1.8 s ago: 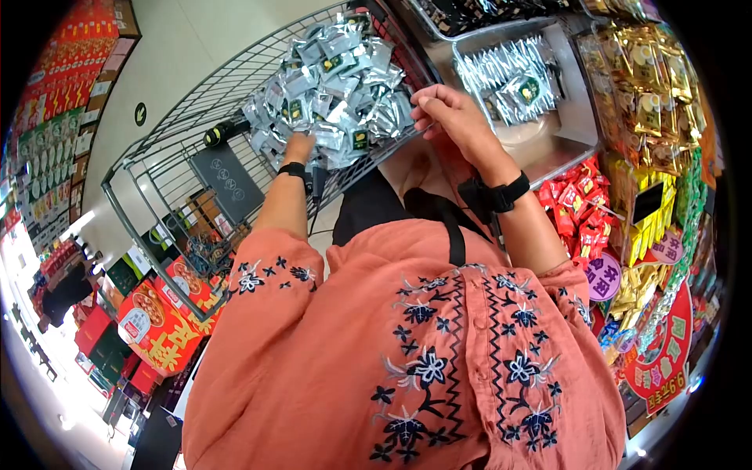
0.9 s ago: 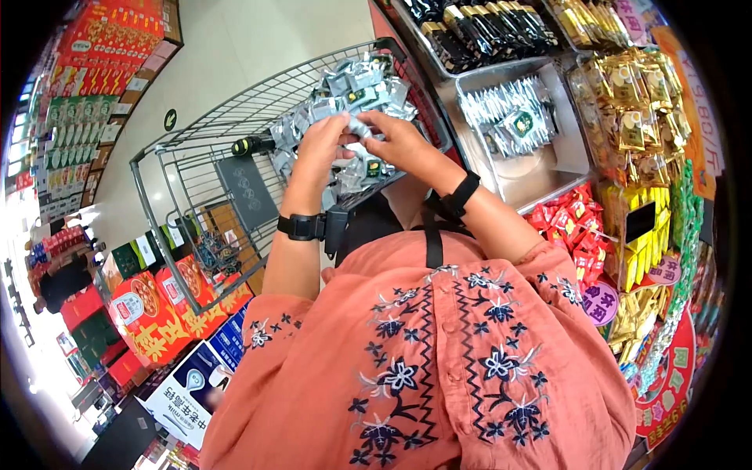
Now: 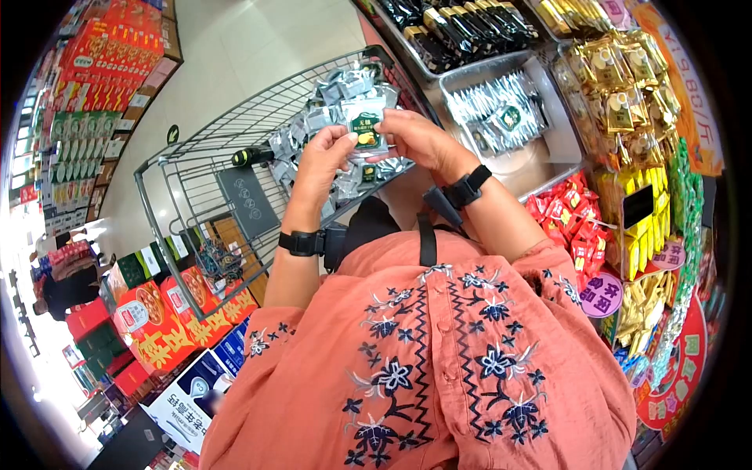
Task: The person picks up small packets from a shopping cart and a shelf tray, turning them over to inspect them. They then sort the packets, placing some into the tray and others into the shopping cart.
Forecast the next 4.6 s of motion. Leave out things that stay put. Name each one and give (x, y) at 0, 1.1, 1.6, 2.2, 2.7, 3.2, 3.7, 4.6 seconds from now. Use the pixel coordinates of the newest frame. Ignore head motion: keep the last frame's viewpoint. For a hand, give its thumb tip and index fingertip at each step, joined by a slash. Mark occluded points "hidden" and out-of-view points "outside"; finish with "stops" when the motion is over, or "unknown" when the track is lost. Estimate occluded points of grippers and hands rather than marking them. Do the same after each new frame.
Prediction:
silver packet with green label: (365, 129) (362, 92) (493, 71) (533, 108) (533, 116) (512, 119) stops
left hand: (352, 135)/(353, 133) (283, 142)/(291, 141) (310, 137)/(317, 140) (338, 134)/(343, 140) (335, 137)/(341, 143) (336, 145)/(341, 150) (305, 158)/(308, 163) (367, 174)/(358, 179)
right hand: (376, 126)/(370, 126) (371, 83)/(361, 81) (511, 71)/(501, 64) (545, 111)/(543, 115) (544, 121)/(541, 122) (528, 118)/(525, 119) (542, 114)/(539, 114) (406, 128)/(402, 131)

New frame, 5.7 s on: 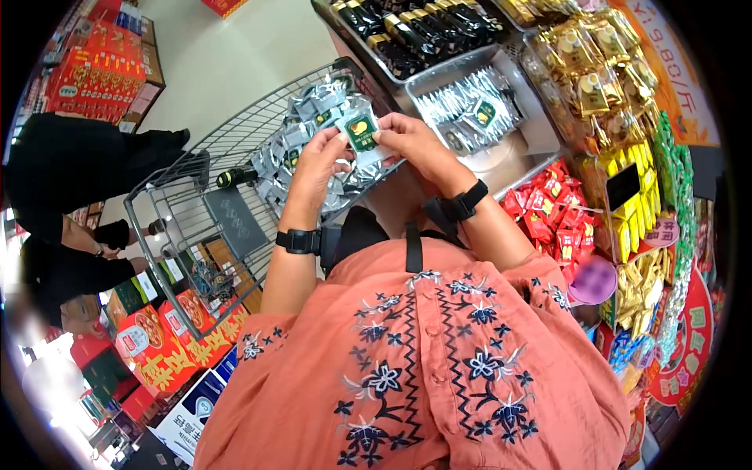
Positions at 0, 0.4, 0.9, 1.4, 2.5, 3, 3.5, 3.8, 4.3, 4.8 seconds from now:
silver packet with green label: (362, 133) (393, 143) (410, 121) (426, 121) (490, 114) (494, 114) (499, 114) (503, 117) (501, 128) (482, 152)
small stack of silver packets: (479, 119) (479, 119) (479, 119) (479, 119) (479, 119) (485, 118) (488, 118) (492, 119) (495, 122) (478, 148)
left hand: (343, 135)/(348, 132) (374, 136)/(375, 134) (386, 128)/(391, 125) (402, 128)/(403, 125) (409, 119)/(409, 123) (491, 104)/(465, 92) (498, 114)/(477, 109) (508, 118)/(481, 99) (487, 130)/(497, 98) (460, 147)/(486, 135)
right hand: (376, 135)/(374, 135) (408, 123)/(397, 124) (425, 114)/(417, 113) (437, 118)/(437, 128) (504, 115)/(502, 119) (501, 116)/(496, 123) (502, 116)/(495, 122) (506, 119)/(498, 124) (525, 131)/(514, 133) (498, 135)/(478, 146)

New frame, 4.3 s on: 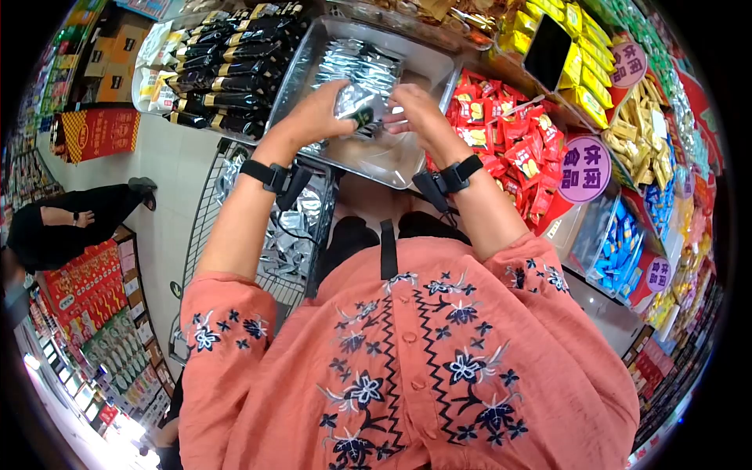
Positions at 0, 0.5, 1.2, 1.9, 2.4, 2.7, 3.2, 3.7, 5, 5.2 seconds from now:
silver packet with green label: (362, 113) (367, 147) (373, 154) (368, 155) (363, 157) (362, 159) hidden hidden (355, 160) (356, 161)
small stack of silver packets: (358, 106) (367, 138) (373, 146) (368, 147) (363, 147) stops
left hand: (353, 125)/(344, 80) (348, 155)/(364, 121) (355, 159)/(370, 126) (353, 160)/(366, 127) (351, 152)/(356, 131) (346, 153)/(353, 136) (348, 155)/(345, 135) (338, 155)/(342, 134) (349, 144)/(352, 125) (341, 146)/(347, 129)
right hand: (392, 89)/(388, 95) (372, 113)/(367, 135) (378, 109)/(364, 121) (372, 115)/(362, 124) (363, 127)/(362, 124) (357, 143)/(367, 127) (352, 153)/(369, 128) (357, 158)/(374, 136) (375, 152)/(376, 140) (376, 150)/(374, 140)

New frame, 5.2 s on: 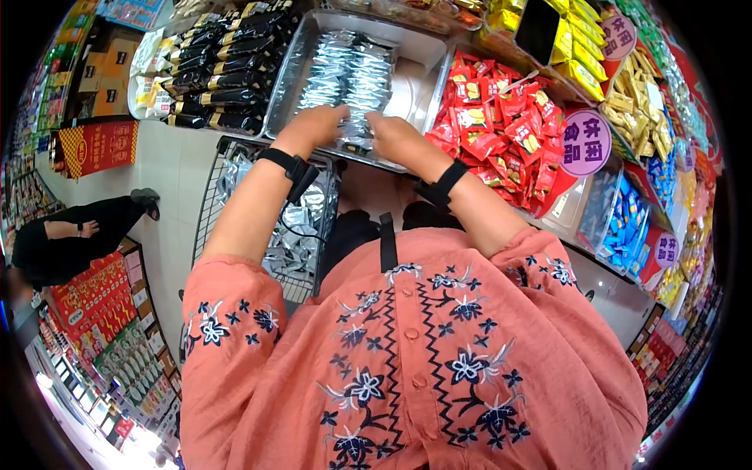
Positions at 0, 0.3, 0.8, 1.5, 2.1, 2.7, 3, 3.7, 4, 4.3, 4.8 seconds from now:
silver packet with green label: (356, 148) (370, 114) (352, 69) stops
small stack of silver packets: (358, 133) (356, 134) (358, 135) (350, 134) (353, 137) (348, 137) (347, 138) (341, 137) (342, 138) (350, 137) (344, 134)
left hand: (341, 135)/(345, 118) (341, 138)/(345, 118) (343, 135)/(343, 116) (337, 135)/(333, 119) (338, 139)/(337, 119) (327, 130)/(321, 121) (336, 134)/(332, 130) (324, 126)/(326, 124) (325, 127)/(324, 122) (337, 139)/(336, 120) (338, 131)/(328, 118)
right hand: (376, 136)/(373, 126) (400, 103)/(387, 96) (375, 127)/(378, 119) (357, 147)/(366, 140) (360, 144)/(368, 138) (369, 138)/(375, 140) (363, 139)/(365, 147) (352, 141)/(358, 150) (351, 147)/(364, 140) (355, 143)/(369, 145) (368, 97)/(369, 98)

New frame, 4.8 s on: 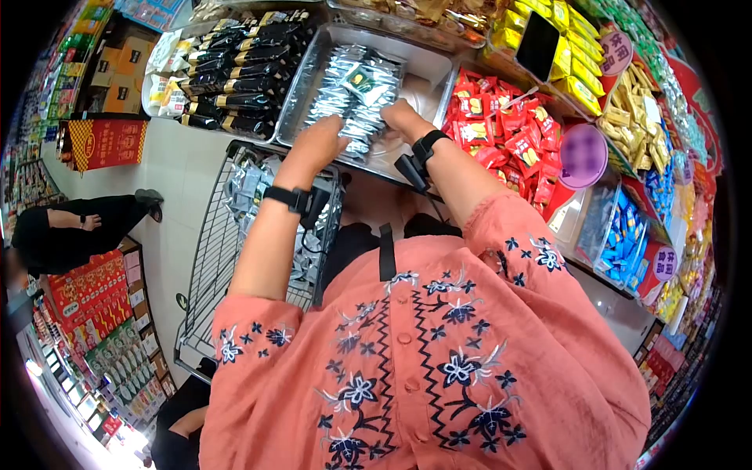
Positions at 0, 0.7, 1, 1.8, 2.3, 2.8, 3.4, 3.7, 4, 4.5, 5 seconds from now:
silver packet with green label: hidden hidden hidden (264, 243) (264, 243) (264, 241) (268, 234) (250, 237) (250, 231) (257, 219) (253, 203)
left hand: (347, 140)/(338, 127) (307, 163)/(301, 151) (282, 213)/(275, 205) (304, 255)/(297, 251) (272, 240)/(273, 243) (280, 222)/(263, 230) (258, 242)/(254, 246) (229, 254)/(231, 253) (228, 244)/(230, 240) (232, 229)/(238, 225) (241, 225)/(243, 222)
right hand: (376, 109)/(377, 111) (374, 90)/(384, 84) (365, 93)/(378, 75) (365, 87)/(372, 92) (331, 96)/(334, 98) (286, 192)/(291, 193) (271, 199)/(277, 201) (243, 221)/(249, 216) (238, 230)/(246, 229) (235, 208)/(245, 209) (241, 194)/(245, 195)

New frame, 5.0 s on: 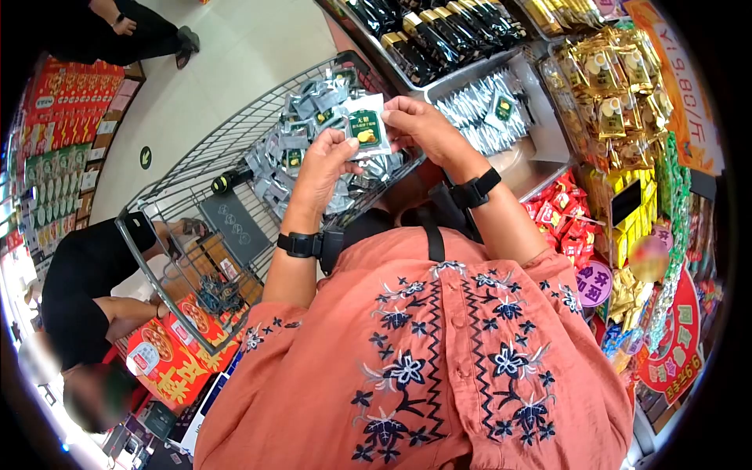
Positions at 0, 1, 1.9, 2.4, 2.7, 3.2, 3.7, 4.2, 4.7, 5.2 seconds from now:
silver packet with green label: (503, 108) hidden (506, 110) (502, 104) (494, 115) (481, 141) (459, 128) (485, 112) (476, 118) (470, 116)
silver packet with green label: (365, 127) (492, 105) (437, 117) (432, 122) (468, 131) (470, 143) (455, 128) (484, 112) (475, 118) (470, 116)
left hand: (353, 141)/(352, 139) (365, 125)/(369, 130) (445, 112)/(436, 110) (440, 119)/(440, 109) (470, 133)/(473, 113) (475, 140)/(475, 129) (463, 115)/(450, 110) (372, 93)/(363, 94) (307, 156)/(306, 162) (293, 146)/(275, 140)
right hand: (384, 114)/(381, 117) (508, 101)/(505, 98) (510, 104)/(509, 115) (503, 103)/(509, 108) (501, 109)/(496, 106) (485, 120)/(473, 122) (483, 116)/(477, 109) (501, 109)/(497, 105) (482, 116)/(492, 114) (497, 96)/(492, 97)

